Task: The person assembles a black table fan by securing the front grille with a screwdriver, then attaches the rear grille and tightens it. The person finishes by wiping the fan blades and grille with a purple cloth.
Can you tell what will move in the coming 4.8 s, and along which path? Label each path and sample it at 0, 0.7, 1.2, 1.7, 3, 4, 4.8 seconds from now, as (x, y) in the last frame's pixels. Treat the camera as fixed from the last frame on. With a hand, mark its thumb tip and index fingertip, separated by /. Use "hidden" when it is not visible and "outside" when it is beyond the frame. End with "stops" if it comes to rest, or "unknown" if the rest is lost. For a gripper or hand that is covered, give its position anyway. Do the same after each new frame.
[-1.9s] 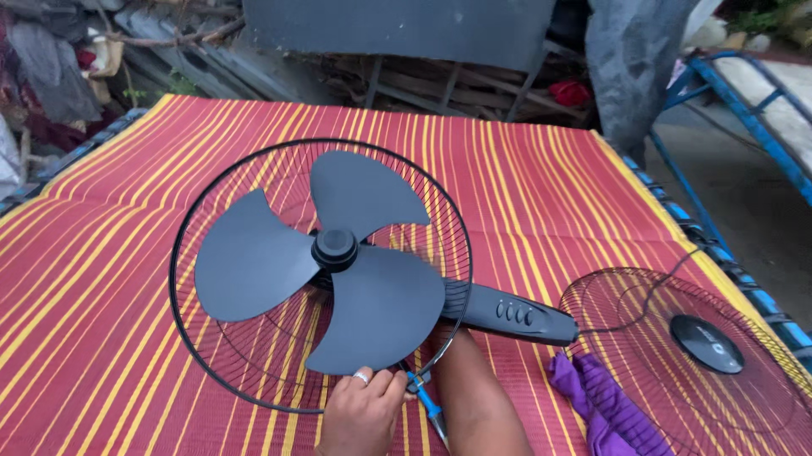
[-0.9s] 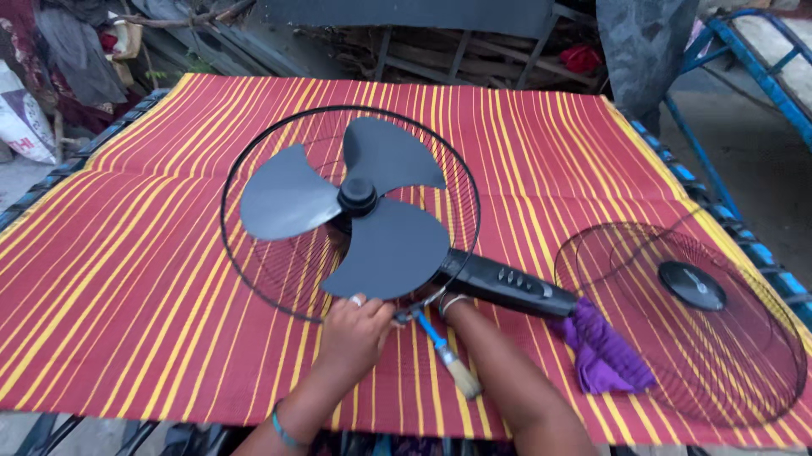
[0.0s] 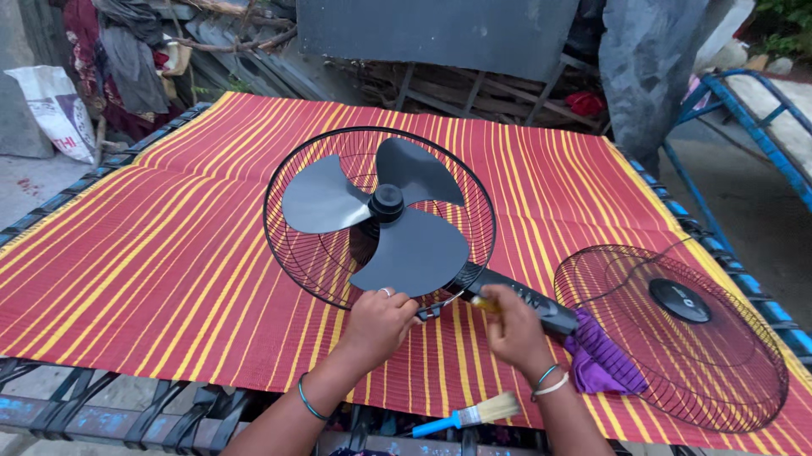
small yellow screwdriver: (482, 303) (451, 313) (447, 307) (445, 306) (449, 307) (475, 287) (473, 289)
left hand: (416, 322)/(409, 315) (418, 324)/(410, 318) (415, 316)/(412, 302) (426, 318)/(422, 290) (434, 320)/(421, 293) (430, 312)/(420, 293) (430, 313)/(421, 293)
right hand: (492, 312)/(486, 287) (457, 306)/(452, 295) (454, 300)/(444, 291) (448, 299)/(440, 287) (452, 300)/(443, 290) (464, 294)/(468, 275) (498, 284)/(497, 283)

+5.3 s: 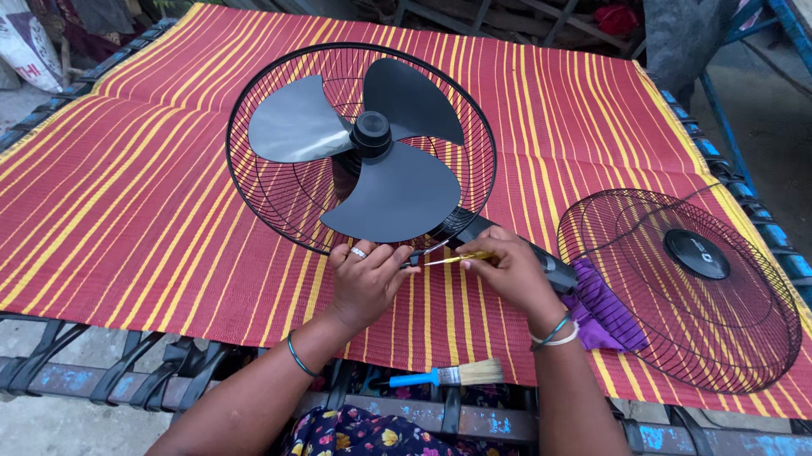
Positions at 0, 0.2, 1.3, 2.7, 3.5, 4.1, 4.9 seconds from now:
black table fan: (372, 144) (373, 144) (373, 146) (374, 144) (363, 130) (370, 139) (370, 127)
small yellow screwdriver: (462, 257) (459, 257) (455, 258) (454, 261) (390, 269) (387, 249) (388, 234)
left hand: (415, 267)/(405, 246) (415, 268)/(406, 247) (416, 270)/(407, 250) (415, 269)/(410, 245) (358, 252)/(357, 228) (348, 256)/(347, 231) (349, 242)/(343, 216)
right hand: (462, 265)/(459, 254) (455, 264)/(455, 248) (454, 264)/(451, 252) (451, 266)/(454, 253) (399, 284)/(401, 259) (405, 263)/(394, 241) (404, 256)/(399, 230)

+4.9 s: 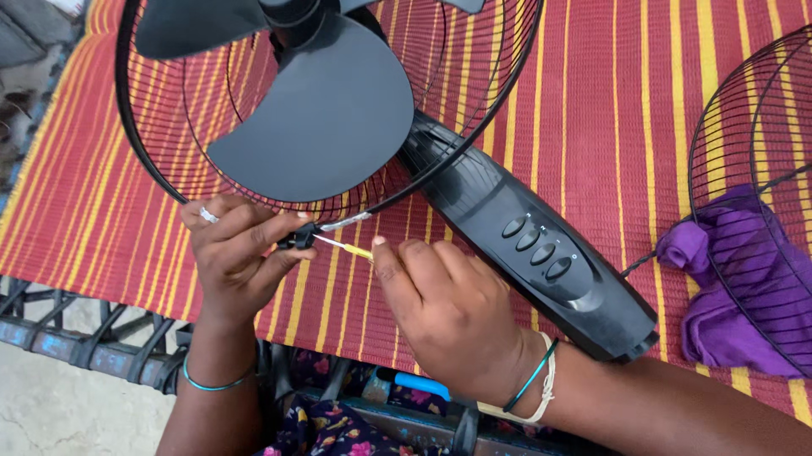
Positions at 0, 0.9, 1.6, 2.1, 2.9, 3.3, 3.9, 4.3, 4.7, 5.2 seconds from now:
black table fan: (299, 32) (300, 34) (254, 32) (201, 76) (187, 95) (183, 95) (183, 98) (185, 99) (186, 100) (199, 90)
small yellow screwdriver: (359, 251) (361, 256) (345, 266) (323, 294) (336, 287) (366, 265) (344, 282) (344, 290) (340, 287) (352, 274)
left hand: (321, 253)/(303, 214) (322, 254)/(305, 214) (322, 271)/(306, 236) (308, 292)/(296, 252) (318, 294)/(305, 255) (316, 291)/(305, 252) (315, 286)/(302, 252) (320, 290)/(305, 255) (319, 289)/(305, 253) (330, 284)/(320, 252)
right hand: (398, 283)/(380, 238) (388, 279)/(379, 247) (376, 275)/(344, 264) (328, 291)/(339, 247) (350, 290)/(349, 282) (370, 272)/(384, 259) (368, 284)/(348, 282) (362, 296)/(355, 287) (351, 294)/(344, 279) (362, 275)/(366, 266)

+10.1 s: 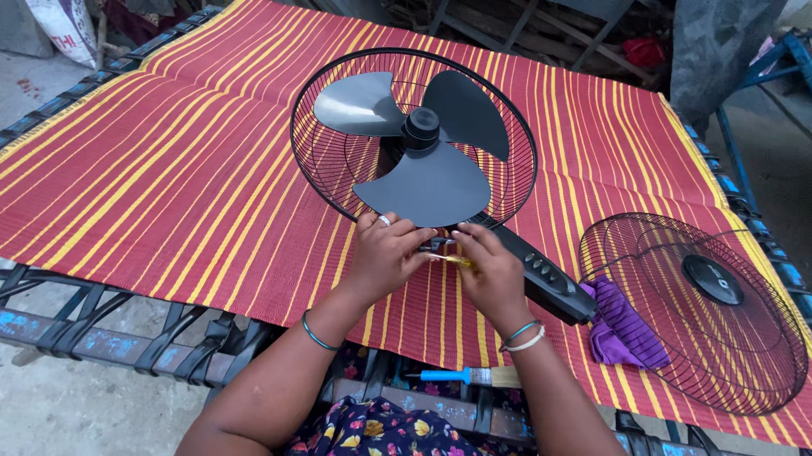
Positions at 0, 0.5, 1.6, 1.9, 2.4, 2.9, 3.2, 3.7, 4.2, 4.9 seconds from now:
small yellow screwdriver: (457, 260) (466, 251) (467, 252) (477, 252) (486, 262) (484, 256) stops
left hand: (438, 260)/(431, 235) (421, 250)/(427, 235) (430, 260)/(427, 243) (434, 257)/(433, 239) (432, 259)/(430, 247) (434, 259)/(431, 254) (433, 257)/(431, 253) (430, 255)/(425, 257) stops
right hand: (461, 259)/(456, 233) (473, 253)/(465, 235) (469, 251)/(461, 237) (472, 248)/(472, 227) (493, 267)/(498, 258) (486, 262)/(490, 249) (482, 260)/(488, 251) (483, 259)/(487, 247) (475, 272)/(491, 252) (471, 272)/(488, 261)

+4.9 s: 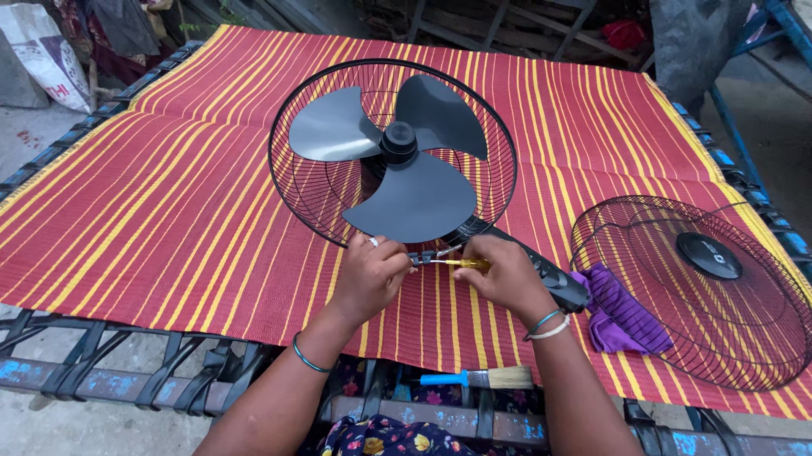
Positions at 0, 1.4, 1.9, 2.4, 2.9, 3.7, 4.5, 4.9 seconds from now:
small yellow screwdriver: (462, 262) (457, 265) (455, 264) (453, 264) (452, 269) (454, 273) (469, 310) (467, 319)
right hand: (454, 275)/(471, 262) (460, 264)/(458, 261) (460, 263)/(456, 259) (459, 264)/(454, 259) (458, 262)/(449, 262) (441, 285)/(448, 270) (480, 312)/(478, 307) (472, 318)/(466, 315)

